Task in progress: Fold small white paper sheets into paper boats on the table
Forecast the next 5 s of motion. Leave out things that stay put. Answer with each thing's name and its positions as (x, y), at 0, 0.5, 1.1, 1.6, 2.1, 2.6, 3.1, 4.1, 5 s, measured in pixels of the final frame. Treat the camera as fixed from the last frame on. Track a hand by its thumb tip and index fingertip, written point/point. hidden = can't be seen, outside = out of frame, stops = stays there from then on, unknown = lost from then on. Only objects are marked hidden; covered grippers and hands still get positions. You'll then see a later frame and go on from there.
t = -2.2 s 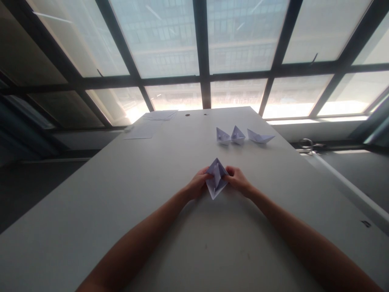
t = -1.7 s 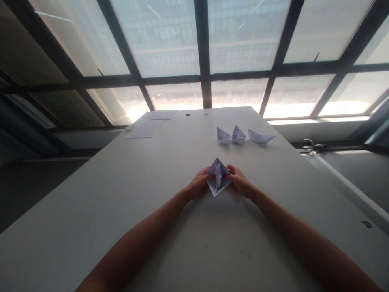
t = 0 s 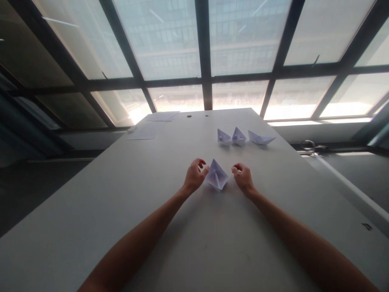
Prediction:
white origami paper boat: (216, 176) (219, 174) (208, 143) stops
left hand: (209, 167)/(207, 166) (218, 173)/(214, 177) (206, 142)/(204, 143) (205, 127)/(201, 133) (210, 168)/(207, 159) (217, 182)/(216, 170) unknown
right hand: (233, 168)/(232, 170) (236, 167)/(234, 168) (234, 167)/(232, 168) (233, 167)/(232, 169) (236, 167)/(235, 158) (225, 180)/(226, 169) stops

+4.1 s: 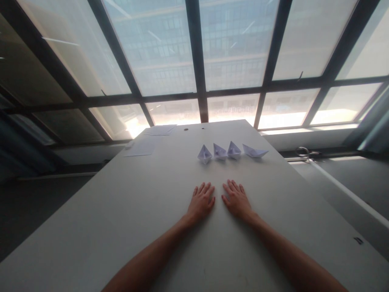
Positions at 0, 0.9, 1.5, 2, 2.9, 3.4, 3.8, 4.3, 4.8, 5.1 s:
white origami paper boat: (204, 154) (204, 155) (206, 154) (207, 166) (225, 195) (226, 194) (221, 207) (219, 212) (220, 212) (222, 214)
left hand: (214, 198)/(215, 188) (205, 164)/(200, 154) (207, 161)/(205, 159) (206, 174)/(205, 175) (220, 206)/(219, 207) (218, 200)/(218, 190) (215, 194)/(214, 190) (216, 194)/(218, 195) (217, 195)/(219, 196) (218, 196)/(221, 197)
right hand: (223, 196)/(223, 185) (224, 197)/(224, 186) (225, 197)/(224, 186) (226, 192)/(225, 183) (231, 185)/(231, 191) (231, 186)/(230, 190) (223, 196)/(224, 201) (219, 198)/(220, 199) (218, 197)/(218, 197) (219, 195)/(221, 199)

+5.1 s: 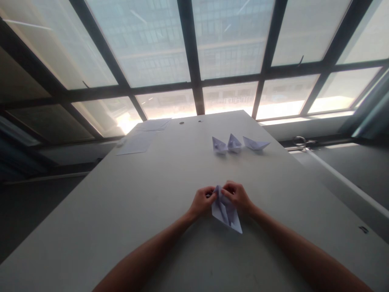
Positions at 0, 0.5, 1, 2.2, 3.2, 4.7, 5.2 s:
white origami paper boat: (226, 210) (222, 204) (220, 196) (220, 203) (227, 194) (217, 194) (216, 197)
left hand: (220, 192)/(223, 193) (215, 186)/(217, 193) (207, 179)/(210, 181) (211, 182)/(210, 182) (212, 188)/(209, 173) (196, 176)/(195, 176) (199, 183)/(195, 180)
right hand: (221, 191)/(223, 195) (233, 178)/(234, 182) (234, 176)/(234, 181) (224, 186)/(224, 187) (235, 176)/(235, 176) (236, 176)/(237, 181) (235, 178)/(235, 183)

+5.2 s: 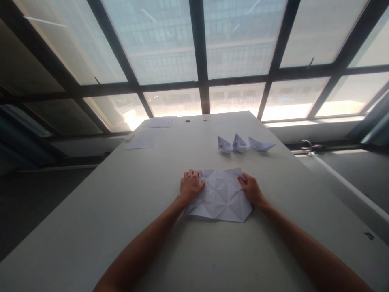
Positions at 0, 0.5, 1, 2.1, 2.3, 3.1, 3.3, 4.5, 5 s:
white origami paper boat: (219, 195) (215, 193) (216, 195) (210, 190) (213, 196) (207, 207) (201, 211) (183, 204) (183, 202)
left hand: (203, 180)/(199, 177) (189, 177)/(192, 168) (208, 191)/(203, 179) (192, 196)/(186, 184) (201, 192)/(202, 172) (207, 200)/(207, 186) (204, 186)/(205, 175) (188, 185)/(189, 174) (203, 175)/(199, 167)
right hand: (239, 177)/(238, 182) (239, 177)/(239, 182) (239, 178)/(239, 183) (239, 187)/(242, 192) (238, 184)/(241, 188) (210, 202)/(211, 185) (205, 223)/(203, 201) (195, 252)/(186, 233) (193, 252)/(184, 235)

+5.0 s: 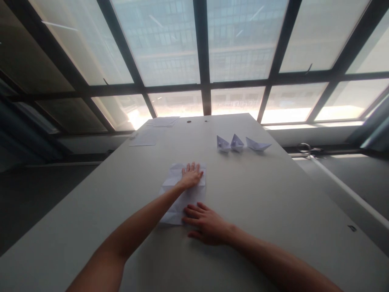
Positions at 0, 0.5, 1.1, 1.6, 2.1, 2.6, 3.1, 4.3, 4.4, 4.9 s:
white origami paper boat: (222, 144) (222, 144) (225, 146) (203, 174) (213, 187) (212, 189) (210, 184) (215, 189) (215, 189) (215, 176)
left hand: (202, 172)/(198, 165) (197, 171)/(194, 165) (203, 177)/(206, 170) (202, 167)/(204, 167) (213, 179)/(215, 182) (214, 179)/(211, 178) (200, 168)/(201, 169) (211, 177)/(214, 177) (211, 178)/(214, 178) (201, 168)/(203, 169)
right hand: (189, 238)/(182, 223) (224, 167)/(222, 162) (229, 154)/(228, 155) (206, 188)/(206, 188) (216, 179)/(212, 176) (218, 178)/(214, 184) (221, 175)/(224, 186) (222, 176)/(221, 181) (223, 176)/(222, 181) (239, 167)/(238, 172)

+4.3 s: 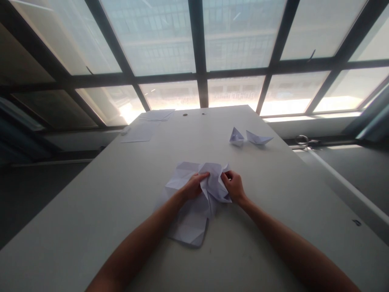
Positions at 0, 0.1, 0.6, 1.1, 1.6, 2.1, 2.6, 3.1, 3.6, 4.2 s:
white origami paper boat: (215, 187) (216, 187) (215, 173) (211, 180) (206, 187) (194, 189) (186, 191) (188, 190) (186, 190) (182, 189)
left hand: (211, 174)/(214, 174) (211, 175)/(214, 175) (200, 165)/(202, 165) (190, 164)/(190, 164) (181, 174)/(180, 181) (162, 196)/(162, 204) (157, 218)/(146, 223) (200, 187)/(201, 174) (199, 186)/(200, 174) (206, 165)/(202, 157)
right hand: (222, 173)/(221, 177) (224, 173)/(222, 178) (240, 163)/(238, 168) (240, 161)/(239, 164) (228, 176)/(230, 176) (219, 161)/(222, 162) (206, 169)/(204, 165) (202, 177)/(205, 172) (207, 207)/(207, 190) (203, 205)/(203, 203)

